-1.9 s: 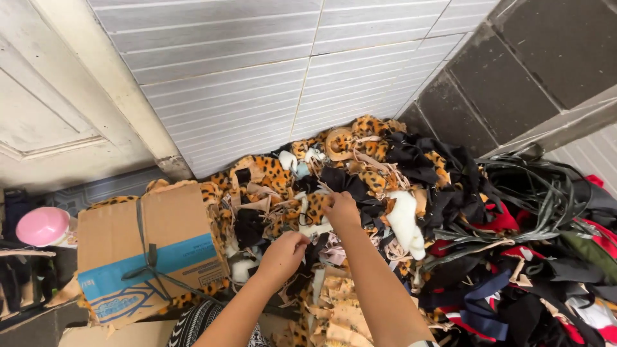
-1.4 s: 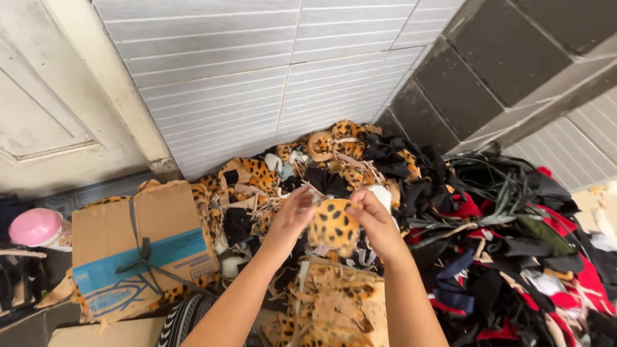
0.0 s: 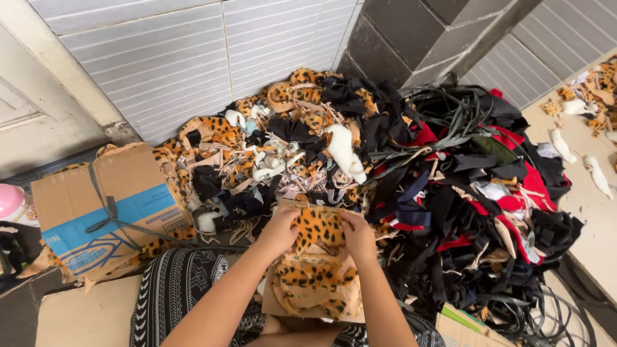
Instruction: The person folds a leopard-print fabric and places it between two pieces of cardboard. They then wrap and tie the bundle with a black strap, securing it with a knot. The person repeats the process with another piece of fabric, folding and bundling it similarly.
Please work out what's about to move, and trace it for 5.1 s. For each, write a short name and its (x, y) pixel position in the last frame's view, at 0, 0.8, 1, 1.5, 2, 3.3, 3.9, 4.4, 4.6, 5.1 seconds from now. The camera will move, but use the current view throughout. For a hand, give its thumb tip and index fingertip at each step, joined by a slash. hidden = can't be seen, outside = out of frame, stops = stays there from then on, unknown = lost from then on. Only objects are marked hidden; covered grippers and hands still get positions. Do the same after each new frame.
notched leopard-print fabric piece: (216, 132) (216, 132) (202, 128) (219, 121) (311, 179) (362, 235) (319, 279) (313, 282) stops
left hand: (301, 230)/(301, 215) (238, 173)/(238, 166) (228, 177)/(229, 168) (226, 139)/(233, 136) (318, 202)/(313, 171) (338, 229)/(329, 204) (293, 290)/(287, 275) (302, 273)/(301, 274) (283, 223)/(284, 223) (216, 158)/(210, 144)
right hand: (343, 222)/(341, 214) (260, 170)/(254, 163) (218, 142)/(215, 141) (239, 131)/(235, 129) (317, 225)/(318, 214) (399, 244)/(417, 227) (349, 288)/(356, 269) (335, 274)/(332, 269) (293, 225)/(289, 220) (225, 172)/(230, 139)

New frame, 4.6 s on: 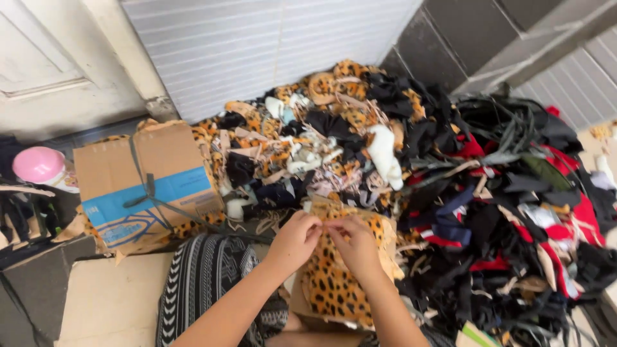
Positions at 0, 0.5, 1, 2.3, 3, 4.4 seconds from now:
leopard-print fabric strip: hidden hidden (271, 129) (333, 167) (363, 253) hidden
tangled bunch of fabric scraps: (310, 154) (310, 154) (341, 112) (358, 110) stops
left hand: (319, 228)/(320, 228) (254, 149)/(249, 132) (291, 165)/(289, 161) (328, 146)/(335, 141) (343, 245)/(343, 241) (243, 152)/(242, 142)
right hand: (330, 231)/(326, 226) (259, 163)/(268, 128) (359, 93)/(349, 82) (353, 157)/(343, 142) (384, 254)/(388, 245) (257, 123)/(255, 117)

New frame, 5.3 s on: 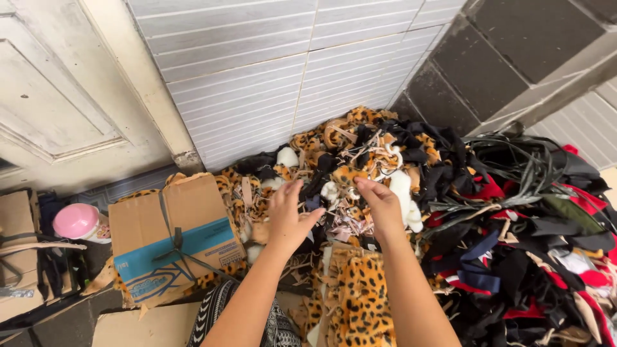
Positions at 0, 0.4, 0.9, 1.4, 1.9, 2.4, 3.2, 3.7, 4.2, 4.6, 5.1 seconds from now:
leopard-print fabric piece with tan backing: (348, 177) (424, 269) (425, 323) (422, 334) (408, 322) (408, 322) hidden hidden hidden hidden hidden
long leopard-print fabric piece with tan backing: (259, 232) (259, 232) (259, 232) (259, 232) (259, 232) (309, 264) (396, 318) (395, 326) (394, 334) stops
left hand: (321, 208)/(300, 180) (398, 287)/(398, 264) outside outside (370, 284)/(369, 274) (292, 236)/(276, 204) outside (382, 344)/(384, 343) (323, 258)/(326, 253) (287, 248)/(290, 247) (283, 227)/(290, 224)
right hand: (360, 185)/(359, 178) (433, 251)/(438, 222) (424, 275)/(423, 253) (413, 272)/(417, 251) (381, 283)/(377, 260) (293, 232)/(290, 228) (404, 258)/(401, 248) (402, 317)/(385, 282) (337, 242)/(325, 234) (259, 217)/(257, 202) (281, 183)/(279, 180)

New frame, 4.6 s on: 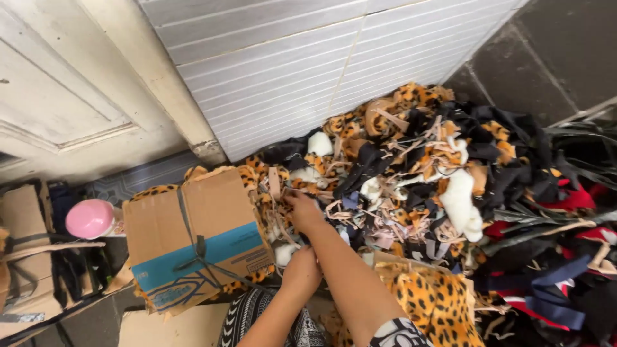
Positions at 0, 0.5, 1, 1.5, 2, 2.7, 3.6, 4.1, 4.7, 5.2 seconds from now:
small leopard-print fabric piece: hidden (298, 181) (337, 247) (382, 262) (441, 313) (405, 290) stops
tied cardboard bundle with blue stripe: (197, 241) (197, 241) (197, 241) (197, 241) (197, 241) (197, 241) (197, 241) (197, 241) (192, 235) (191, 230)
black strap: (312, 295) (312, 295) (312, 295) (312, 295) (312, 295) (312, 295) (312, 295) (498, 300) (291, 288) hidden
left hand: (320, 259)/(323, 258) (315, 235)/(323, 231) (344, 224)/(349, 211) (369, 259)/(373, 247) (443, 343)/(434, 299) (403, 292)/(406, 292) outside outside (211, 231)/(182, 233) (170, 211)/(186, 217)
right hand: (287, 215)/(284, 198) (317, 186)/(314, 181) (353, 245)/(347, 235) (406, 275)/(403, 266) (461, 335)/(476, 321) (426, 303)/(424, 291) outside/(440, 340) (509, 307)/(503, 294) (297, 256)/(291, 249) (283, 251)/(280, 246)

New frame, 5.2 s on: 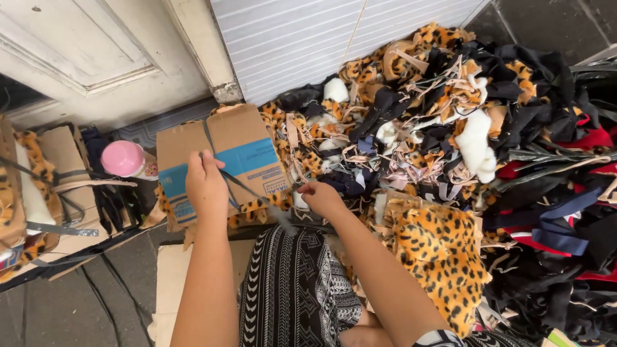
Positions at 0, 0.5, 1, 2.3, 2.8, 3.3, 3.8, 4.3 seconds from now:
tied cardboard bundle with blue stripe: (222, 166) (216, 160) (220, 160) (259, 170) stops
cardboard piece with green and red print: hidden hidden (329, 193) (440, 271) (425, 271) (418, 267) stops
black strap: hidden hidden hidden (461, 274) (477, 275) (451, 308) (413, 237) (419, 245)
left hand: (201, 152)/(215, 160) (265, 168)/(230, 134) (275, 200)/(267, 157) (457, 320)/(474, 264) (442, 321)/(457, 265) (419, 283)/(433, 241) (322, 222)/(320, 219) (335, 217)/(323, 215)
right hand: (304, 198)/(300, 194) (281, 207)/(287, 197) (380, 181)/(379, 174) (460, 286)/(462, 273) (491, 282)/(485, 281) (430, 262)/(423, 250) (402, 271)/(419, 236) (403, 273)/(421, 238)

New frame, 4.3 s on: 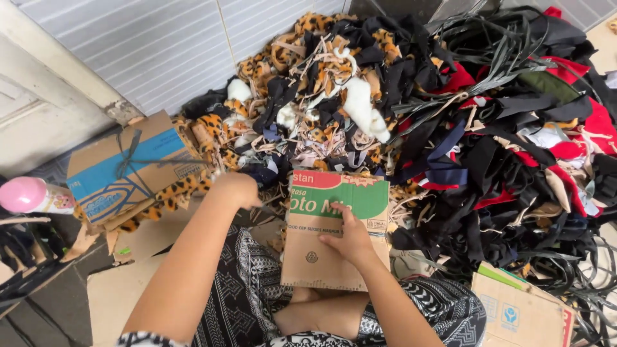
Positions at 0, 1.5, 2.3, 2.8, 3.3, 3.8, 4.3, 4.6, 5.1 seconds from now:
black strap: (333, 210) (339, 237) (335, 228) (344, 223) (339, 223) (343, 217) (343, 221) (333, 224) (336, 222)
left hand: (251, 205)/(241, 207) (345, 222)/(339, 229) (311, 230)/(298, 238) (337, 204)/(341, 217) (303, 194)/(308, 214) (339, 194)/(327, 197) (341, 226)/(338, 230) (338, 229)/(337, 232) (339, 227)/(336, 235)
right hand: (321, 239)/(333, 204) (344, 213)/(338, 226) (381, 203)/(371, 214) (382, 201)/(372, 215) (390, 197)/(390, 213) (341, 222)/(341, 220) (352, 211)/(352, 189) (349, 213)/(346, 208) (344, 224)/(336, 216)

